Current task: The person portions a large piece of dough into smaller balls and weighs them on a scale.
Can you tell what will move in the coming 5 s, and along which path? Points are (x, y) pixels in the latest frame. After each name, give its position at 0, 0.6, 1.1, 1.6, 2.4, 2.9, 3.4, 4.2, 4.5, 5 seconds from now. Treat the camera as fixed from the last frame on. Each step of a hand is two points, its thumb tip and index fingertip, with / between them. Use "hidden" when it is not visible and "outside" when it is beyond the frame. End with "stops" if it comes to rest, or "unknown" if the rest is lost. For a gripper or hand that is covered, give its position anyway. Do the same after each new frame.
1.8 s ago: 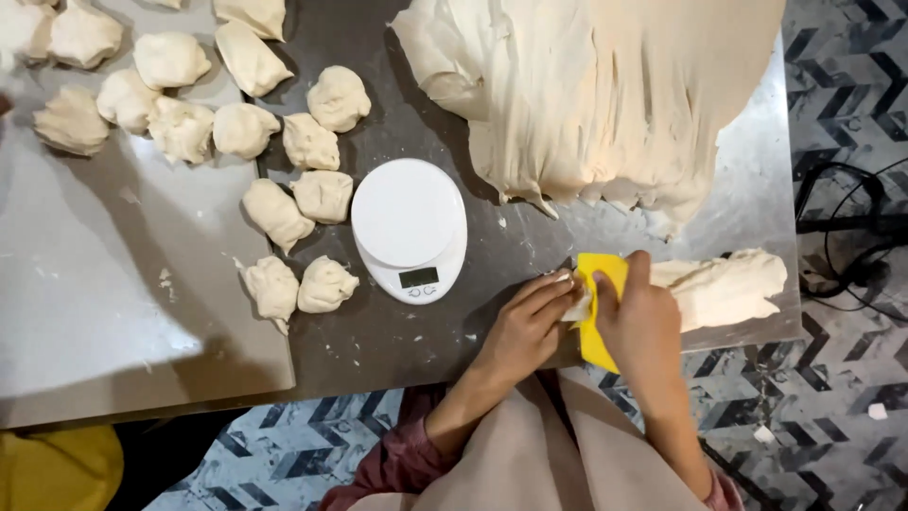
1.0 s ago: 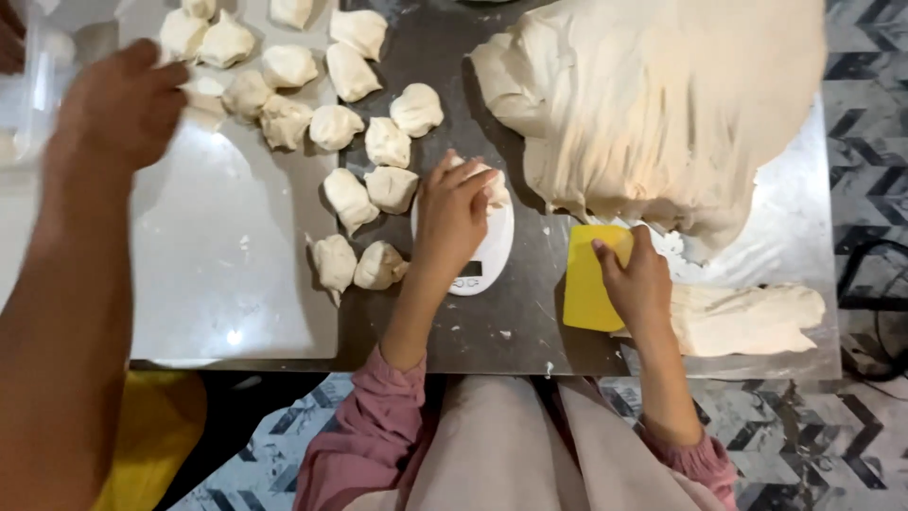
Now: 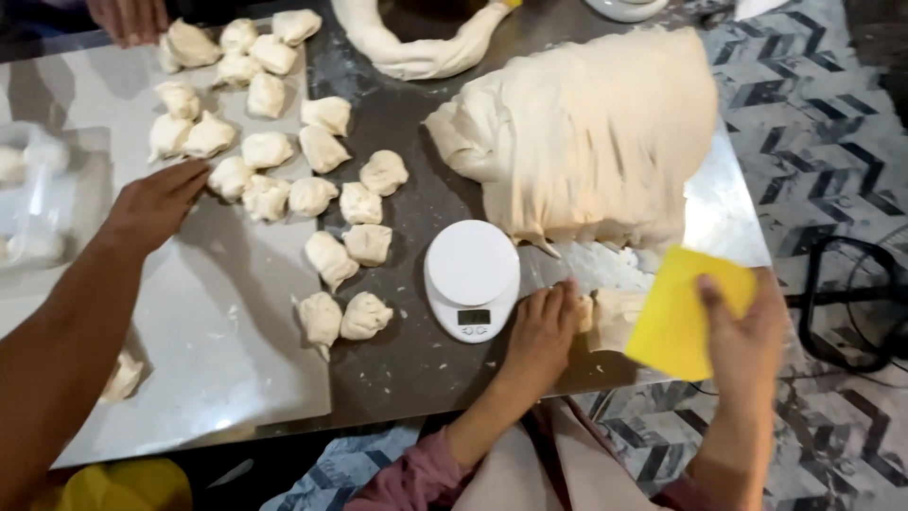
yellow dough scraper: (688, 312) (636, 302) (604, 296) (605, 298) (591, 303) (574, 329) (573, 327) (554, 331) (679, 335) (679, 339)
small dough piece: (580, 312) (533, 290) (490, 269) (491, 247) (449, 264) (449, 264) (449, 264) (449, 264) (449, 264) hidden
left hand: (562, 327)/(568, 278) (560, 318)/(562, 293) (511, 290)/(495, 236) (483, 251)/(473, 194) (410, 275)/(338, 231) (367, 299)/(400, 252) (454, 285)/(419, 256) (238, 254)/(221, 246) (436, 275)/(400, 225) (623, 343)/(642, 303)
right hand: (697, 275)/(715, 264) (582, 272)/(598, 254) (594, 262)/(625, 252) (600, 267)/(632, 259) (583, 275)/(616, 269) (562, 298)/(584, 284) (562, 294)/(586, 281) (549, 303)/(569, 293) (688, 305)/(700, 302) (679, 307)/(707, 300)

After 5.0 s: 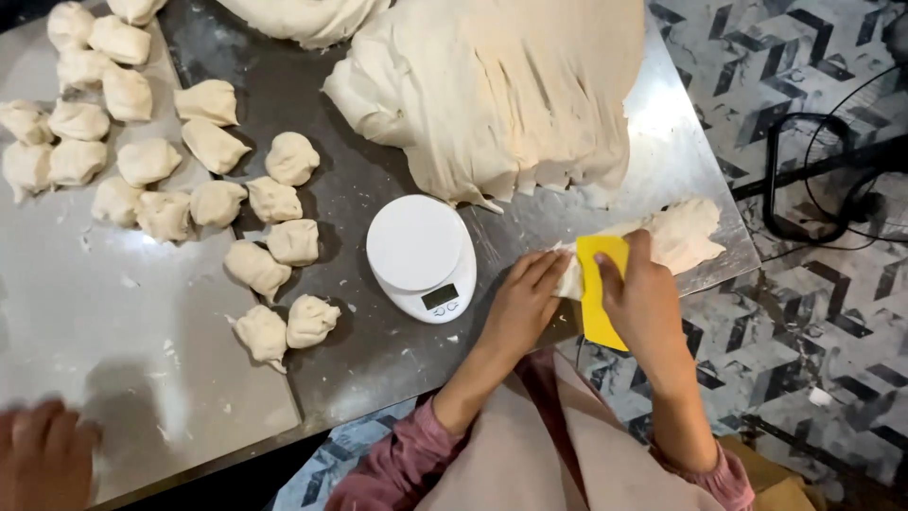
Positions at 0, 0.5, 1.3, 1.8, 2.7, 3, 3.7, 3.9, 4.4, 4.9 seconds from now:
yellow dough scraper: (603, 291) (519, 208) (534, 331) (562, 319) (588, 269) (565, 204) (597, 319) (590, 320) (581, 325) (613, 312)
small dough piece: (567, 273) (529, 278) (421, 261) (389, 241) (389, 241) (389, 241) (374, 221) (370, 216) (159, 263) (160, 271)
small dough piece: hidden hidden hidden hidden (560, 259) (547, 255) (516, 277) (516, 277) (516, 277) (545, 266)
left hand: (553, 303)/(564, 259) (554, 326)/(522, 275) (407, 245)/(432, 228) (308, 251)/(273, 188) (564, 292)/(567, 255) (543, 296)/(549, 258) (421, 244)/(389, 200) (372, 216)/(353, 182) (176, 252)/(123, 232) (560, 279)/(531, 248)
right hand: (599, 257)/(626, 245) (532, 220)/(543, 194) (547, 299)/(552, 297) (580, 288)/(584, 285) (584, 232)/(609, 220) (560, 183)/(583, 162) (584, 286)/(611, 271) (581, 285)/(606, 272) (580, 287)/(599, 278) (612, 276)/(635, 271)

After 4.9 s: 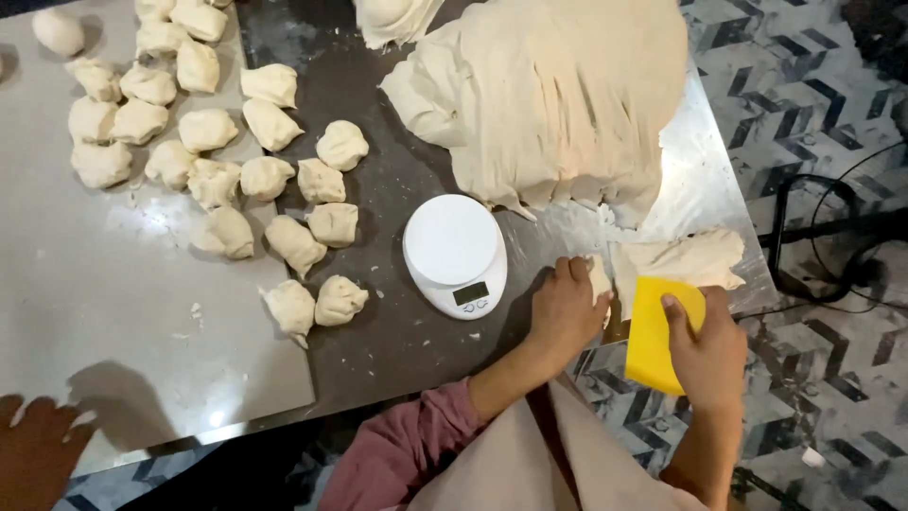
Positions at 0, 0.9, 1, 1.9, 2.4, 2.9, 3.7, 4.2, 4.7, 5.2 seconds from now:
yellow dough scraper: (663, 334) (565, 318) (563, 327) (658, 290) (658, 245) (631, 290) (585, 267) (579, 268) (634, 275) (636, 337)
small dough piece: (597, 280) (452, 224) (451, 229) (451, 229) (451, 229) (451, 229) (451, 229) (444, 232) (431, 243) (431, 243)
small dough piece: hidden hidden hidden (637, 281) (638, 266) (607, 296) (581, 320) (571, 315) stops
left hand: (611, 294)/(584, 261) (451, 240)/(437, 208) (449, 241)/(428, 206) (650, 305)/(634, 251) (645, 291)/(636, 252) (574, 313)/(573, 276) (556, 284)/(566, 262) (471, 266)/(442, 215) (369, 282)/(345, 227) (419, 230)/(393, 203)
right hand: (666, 297)/(689, 296) (553, 288)/(571, 283) (553, 290)/(572, 287) (652, 257)/(679, 262) (652, 212)/(680, 219) (623, 262)/(649, 256) (596, 231)/(621, 232) (583, 231)/(609, 236) (643, 241)/(659, 239) (642, 301)/(662, 306)

